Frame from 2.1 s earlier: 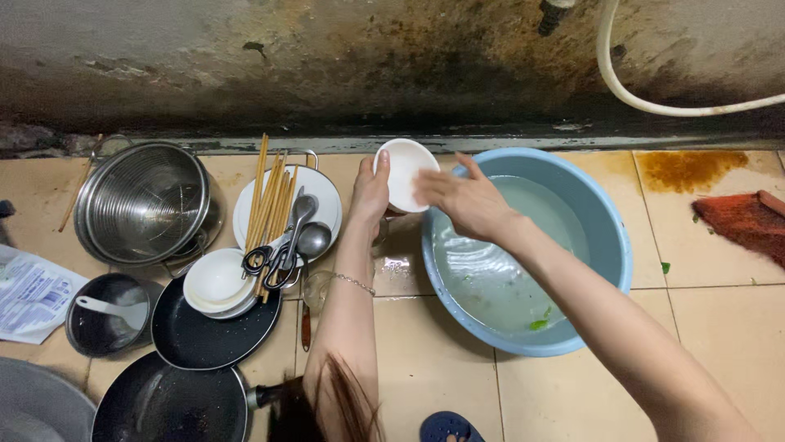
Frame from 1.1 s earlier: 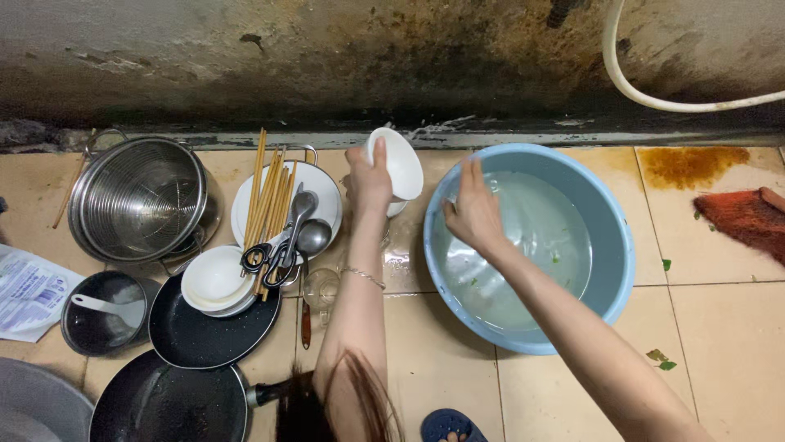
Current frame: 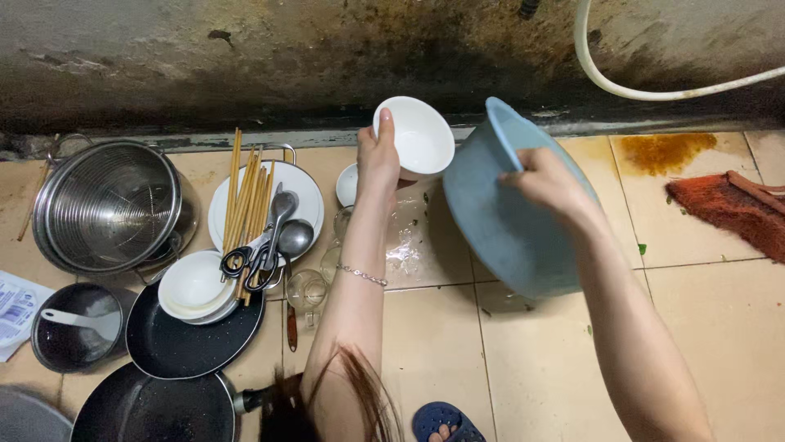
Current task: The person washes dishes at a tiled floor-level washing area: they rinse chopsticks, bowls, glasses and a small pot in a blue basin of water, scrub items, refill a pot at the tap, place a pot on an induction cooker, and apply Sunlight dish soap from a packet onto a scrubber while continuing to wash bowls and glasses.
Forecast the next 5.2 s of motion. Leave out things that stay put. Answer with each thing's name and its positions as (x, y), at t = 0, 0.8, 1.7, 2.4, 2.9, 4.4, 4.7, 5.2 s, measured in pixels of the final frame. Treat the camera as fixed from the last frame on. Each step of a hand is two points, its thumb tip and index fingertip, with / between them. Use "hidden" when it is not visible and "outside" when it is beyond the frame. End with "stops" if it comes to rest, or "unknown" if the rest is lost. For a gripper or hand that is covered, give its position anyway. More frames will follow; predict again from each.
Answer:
white bowl with blue-ringed base: (415, 136) (408, 145) (407, 133) (383, 114) (231, 208) (421, 174) (430, 178) (420, 184)
blue plastic basin: (521, 203) (535, 194) (477, 174) (470, 208) (494, 212) (499, 225) stops
left hand: (383, 113)/(376, 127) (379, 116)/(366, 132) (392, 156)/(372, 103) (360, 129)/(338, 128) (222, 234)/(212, 225) (334, 160)/(317, 160) (261, 165)/(249, 165) (198, 193)/(181, 189)
right hand: (503, 181)/(506, 179) (548, 149)/(546, 150) (430, 145)/(432, 141) (465, 225)/(472, 222) (475, 230)/(484, 225) (435, 186)/(430, 191) (442, 189)/(441, 196) (429, 186)/(455, 167)

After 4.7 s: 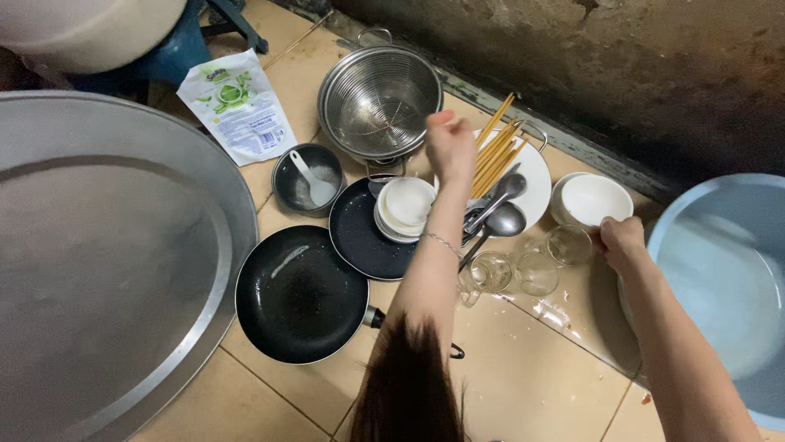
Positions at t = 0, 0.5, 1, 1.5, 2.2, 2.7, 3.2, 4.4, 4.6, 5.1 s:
white bowl with blue-ringed base: (596, 203) (589, 205) (579, 202) (630, 191) (708, 197) (736, 186) (698, 191) (624, 185) (663, 157) (664, 163)
left hand: (463, 121)/(450, 116) (395, 124)/(382, 114) (377, 162)/(362, 152) (607, 175)/(578, 153) (689, 166)/(659, 165) (705, 163)/(685, 158) (661, 166)/(649, 158) (588, 151)/(573, 163) (606, 143)/(593, 150) (627, 149)/(617, 150)
right hand: (604, 220)/(598, 226) (601, 212)/(642, 205) (592, 224)/(609, 233) (656, 212)/(651, 221) outside outside outside (607, 229)/(600, 213) (655, 176)/(664, 161) (642, 201)/(656, 181)

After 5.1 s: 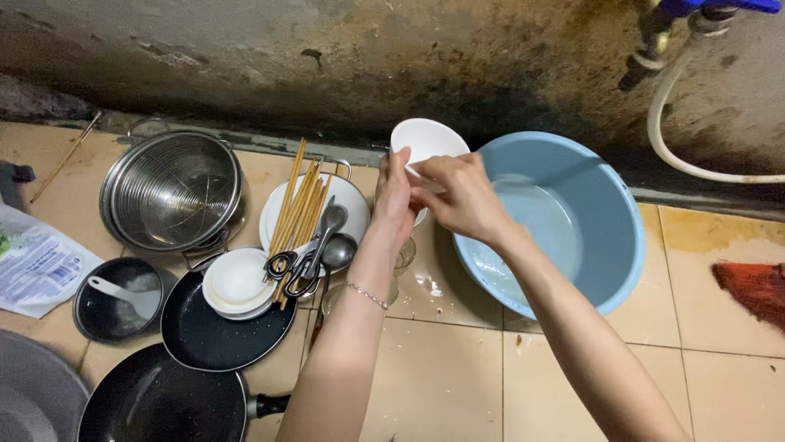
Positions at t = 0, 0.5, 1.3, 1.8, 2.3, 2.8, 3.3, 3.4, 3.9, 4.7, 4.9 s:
white bowl with blue-ringed base: (429, 150) (427, 158) (444, 198) (444, 198) (401, 182) stops
Sunlight dish soap packet: (39, 264) (39, 264) (39, 264) (39, 264) (39, 264) outside outside outside (423, 167) (402, 240) (394, 230)
clear drinking glass: (398, 279) (398, 279) (398, 279) (398, 279) (398, 279) (398, 279) (398, 279) (398, 279) (398, 279) (384, 263) (382, 262)
left hand: (405, 146)/(408, 147) (401, 157)/(402, 153) (416, 177)/(394, 174) (354, 161)/(334, 162) (148, 216)/(103, 205) (67, 241)/(35, 213) outside outside (384, 202)/(377, 202) (363, 245)/(363, 240) (361, 247)/(361, 247)
right hand: (423, 184)/(425, 166) (460, 158)/(459, 164) (455, 212)/(450, 216) (455, 204)/(470, 200) (329, 237)/(322, 213) (278, 281)/(267, 264) (315, 269)/(304, 250) (326, 256)/(317, 234) (430, 225)/(439, 168) (407, 282)/(424, 250) (406, 266)/(427, 224)

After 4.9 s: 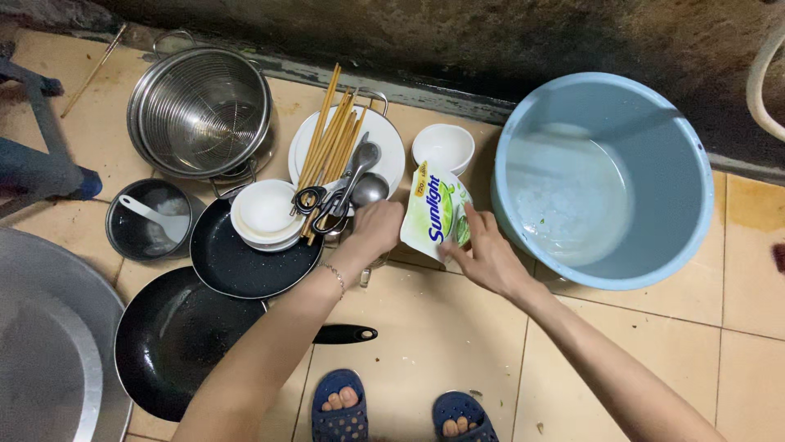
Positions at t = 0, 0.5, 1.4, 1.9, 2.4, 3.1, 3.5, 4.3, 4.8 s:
Sunlight dish soap packet: (437, 214) (451, 174) (430, 166) (411, 161) (414, 156) (476, 120) (507, 154) (529, 116) (489, 94)
yellow mesh scrubber: hidden hidden hidden hidden outside outside (590, 187) (628, 238) (512, 229)
clear drinking glass: hidden hidden (423, 235) (432, 272) (487, 416) stops
clear drinking glass: (417, 248) (409, 238) outside stops
left hand: (393, 225)/(393, 224) (406, 236)/(409, 195) (401, 258)/(416, 247) (412, 294)/(429, 274) (416, 207)/(401, 199) (415, 123)/(412, 127) (433, 135)/(423, 137) (401, 204)/(393, 175) (378, 144)/(357, 139)
right hand: (442, 252)/(470, 209) (479, 219)/(497, 178) (458, 173)/(450, 157) (428, 199)/(425, 194) (570, 172)/(585, 122) (773, 30)/outside (635, 134)/(605, 122) (660, 152)/(631, 116) (554, 179)/(497, 171)

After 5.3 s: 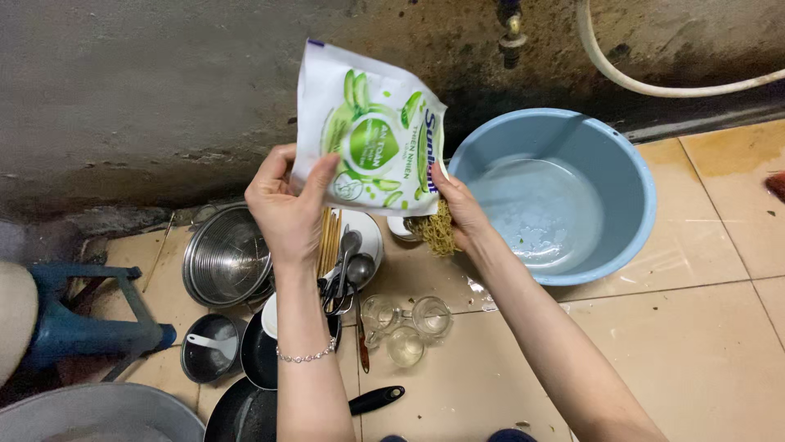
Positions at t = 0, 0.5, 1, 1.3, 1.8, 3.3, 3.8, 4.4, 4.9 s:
Sunlight dish soap packet: (370, 133) (410, 125) (370, 131) (366, 120) (369, 127) (408, 142) (372, 114) (396, 109) (388, 110)
yellow mesh scrubber: (434, 226) (423, 218) (431, 225) (443, 219) (424, 235) (434, 222) (424, 201) (414, 192) (426, 185)
left hand: (333, 156)/(318, 144) (405, 160)/(404, 145) (288, 160)/(313, 124) (317, 145)/(314, 125) (339, 148)/(318, 131) (372, 163)/(369, 143) (350, 158)/(351, 138) (390, 169)/(376, 148) (376, 164)/(371, 144)
right hand: (436, 164)/(414, 166) (441, 161)/(417, 155) (423, 181)/(412, 179) (462, 162)/(428, 164) (436, 173)/(409, 173) (433, 161)/(422, 151) (440, 138)/(419, 137) (422, 138)/(423, 128) (436, 125)/(432, 115)

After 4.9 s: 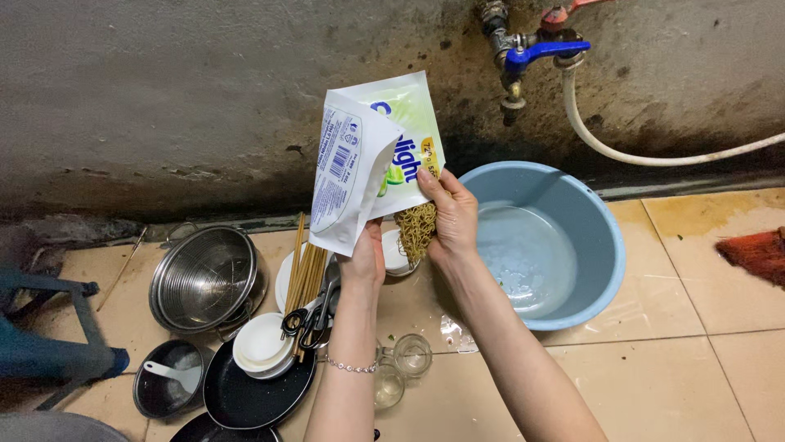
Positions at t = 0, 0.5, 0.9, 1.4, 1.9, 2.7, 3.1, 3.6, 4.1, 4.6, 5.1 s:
Sunlight dish soap packet: (374, 157) (384, 146) (376, 139) (415, 137) (385, 139) (381, 141) (384, 146) (396, 150) (399, 166) (410, 270) (371, 226)
yellow mesh scrubber: (416, 230) (401, 240) (416, 232) (406, 237) (424, 219) (438, 214) (443, 219) (443, 225) (448, 230) (428, 240) (401, 254)
left hand: (358, 207)/(353, 188) (378, 210)/(370, 190) (336, 194)/(324, 171) (356, 191)/(359, 177) (327, 190)/(327, 173) (325, 194)/(322, 178) (330, 194)/(327, 180) (341, 200)/(338, 188) (350, 220)/(348, 209) (388, 244)/(399, 223) (342, 251)/(381, 241)
right hand: (423, 174)/(419, 164) (404, 185)/(406, 163) (415, 176)/(423, 159) (403, 178)/(410, 164) (438, 157)/(446, 143) (470, 154)/(457, 142) (479, 156)/(460, 147) (466, 162)/(458, 158) (481, 167)/(461, 167) (419, 233)/(412, 230) (437, 217)/(408, 200)

